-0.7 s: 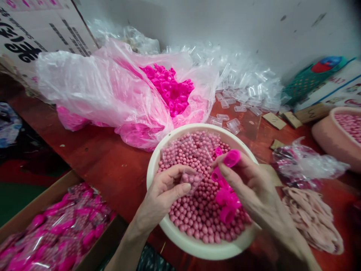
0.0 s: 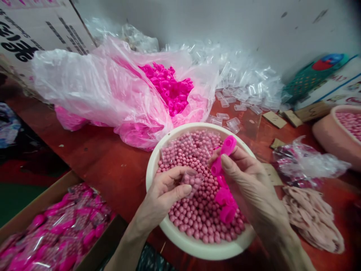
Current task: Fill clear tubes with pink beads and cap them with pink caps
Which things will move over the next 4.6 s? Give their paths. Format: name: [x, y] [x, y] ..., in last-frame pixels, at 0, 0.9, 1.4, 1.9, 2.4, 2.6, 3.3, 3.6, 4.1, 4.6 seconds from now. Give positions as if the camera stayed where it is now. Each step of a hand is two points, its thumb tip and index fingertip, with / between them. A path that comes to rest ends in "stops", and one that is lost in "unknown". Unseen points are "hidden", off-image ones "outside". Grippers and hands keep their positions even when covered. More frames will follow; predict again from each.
clear tube of pink beads: [191, 184] [189, 191] [189, 190] [189, 190] [191, 187] [191, 188] [187, 187] [186, 189] [185, 187] [183, 188]
pink flip cap: [223, 155] [191, 173] [191, 172] [192, 174] [194, 174] [192, 172] [188, 170] [187, 173] [188, 170] [184, 171]
left hand: [194, 186]/[197, 173] [191, 186]/[198, 175] [190, 184]/[195, 168] [189, 184]/[193, 165] [193, 188]/[194, 163] [192, 189]/[195, 165] [190, 177]/[199, 179] [188, 178]/[196, 179] [187, 175]/[195, 178] [187, 177]/[190, 181]
right hand: [220, 157]/[217, 152] [206, 180]/[194, 172] [203, 182]/[192, 172] [191, 194]/[193, 167] [203, 185]/[196, 169] [206, 181]/[194, 171] [201, 180]/[191, 169] [203, 187]/[188, 173] [200, 185]/[191, 169] [201, 189]/[189, 171]

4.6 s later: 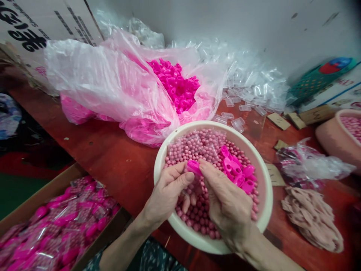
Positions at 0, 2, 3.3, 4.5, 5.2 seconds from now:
clear tube of pink beads: [192, 184] [200, 187] [203, 185] hidden hidden
pink flip cap: [194, 167] [203, 169] [206, 170] hidden hidden
left hand: [197, 173]/[199, 178] [201, 183]/[205, 161] [199, 181]/[205, 161] [99, 196]/[103, 189] [180, 156]/[180, 146]

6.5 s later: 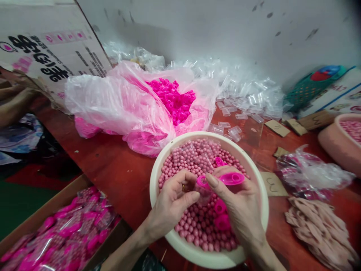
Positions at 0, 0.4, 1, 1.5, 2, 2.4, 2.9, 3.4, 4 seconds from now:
clear tube of pink beads: [202, 195] [196, 192] [194, 190] [198, 193] [192, 200] [188, 205] [191, 199] [189, 197] [189, 203]
pink flip cap: [219, 181] [213, 181] [208, 175] [213, 180] [208, 186] [199, 196] [199, 184] [193, 181] [191, 185]
left hand: [201, 194]/[202, 187] [202, 191]/[204, 188] [199, 193]/[201, 172] [202, 194]/[204, 177] [196, 193]/[197, 174] [194, 198]/[194, 181] [195, 196]/[195, 176] [192, 192]/[192, 169] [191, 195]/[194, 178]
right hand: [207, 177]/[212, 180] [203, 177]/[206, 185] [201, 174]/[201, 172] [203, 179]/[203, 180] [197, 197]/[196, 178] [193, 205]/[188, 186] [211, 185]/[206, 172] [184, 209]/[190, 174] [184, 207]/[188, 177]

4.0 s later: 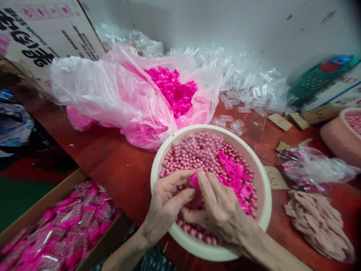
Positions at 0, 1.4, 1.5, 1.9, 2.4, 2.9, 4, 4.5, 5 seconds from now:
clear tube of pink beads: hidden hidden hidden hidden [220, 163] [225, 166] [221, 184] stops
pink flip cap: hidden [227, 161] [227, 161] [231, 161] [245, 165] [245, 170] [237, 184] [230, 179] [230, 178]
right hand: [189, 202]/[193, 172] [227, 166]/[229, 166] [226, 168]/[228, 168] [234, 167]/[231, 165] [246, 167]/[244, 163] [242, 175]/[240, 164] [228, 192]/[233, 173] [217, 188]/[229, 166] [218, 194]/[235, 166]

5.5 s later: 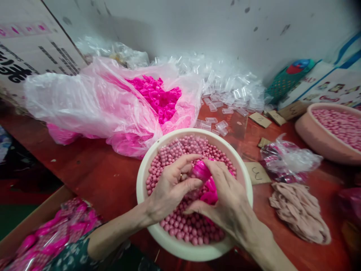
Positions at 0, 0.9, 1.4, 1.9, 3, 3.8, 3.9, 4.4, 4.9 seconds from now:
clear tube of pink beads: [195, 186] [192, 183] [187, 188] [108, 174] stops
pink flip cap: [202, 171] [196, 166] [190, 172] [112, 164] stops
pink flip cap: hidden hidden hidden hidden hidden [215, 165] [214, 166] [203, 161] [188, 175]
left hand: [204, 182]/[205, 158] [200, 173]/[200, 157] [194, 181]/[196, 166] [113, 170]/[107, 163] [174, 162]/[178, 157] [192, 182]/[193, 175] [190, 182]/[191, 173] [189, 180]/[191, 170] [190, 185]/[194, 182]
right hand: [192, 193]/[202, 161] [188, 186]/[195, 157] [178, 196]/[184, 169] [214, 167]/[212, 160] [200, 152]/[198, 156] [213, 169]/[215, 169] [213, 169]/[214, 169] [206, 167]/[202, 167] [207, 192]/[188, 172]

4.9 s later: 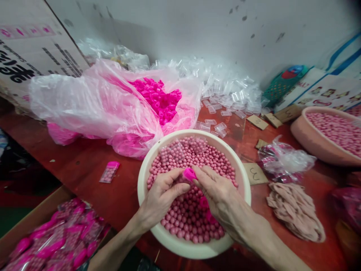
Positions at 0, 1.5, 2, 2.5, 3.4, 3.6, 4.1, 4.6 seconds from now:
clear tube of pink beads: [183, 182] [186, 190] [180, 185] [181, 189] [119, 174] stops
pink flip cap: [190, 175] [189, 175] [183, 168] [182, 172] [124, 164] stops
clear tube of pink beads: hidden hidden hidden hidden [199, 151] [198, 162] [184, 177] [187, 186]
pink flip cap: hidden hidden hidden hidden [205, 174] [205, 174] [205, 176] [213, 164]
left hand: [192, 184]/[196, 181] [187, 183]/[191, 162] [183, 173]/[186, 164] [184, 177]/[187, 167] [123, 162]/[119, 151] [161, 165]/[159, 149] [186, 180]/[189, 170] [190, 188]/[193, 181]
right hand: [208, 191]/[189, 172] [178, 195]/[185, 176] [171, 186]/[182, 177] [168, 192]/[186, 186] [200, 150]/[200, 154] [200, 160]/[200, 164] [214, 182]/[217, 187] [211, 167]/[208, 164]

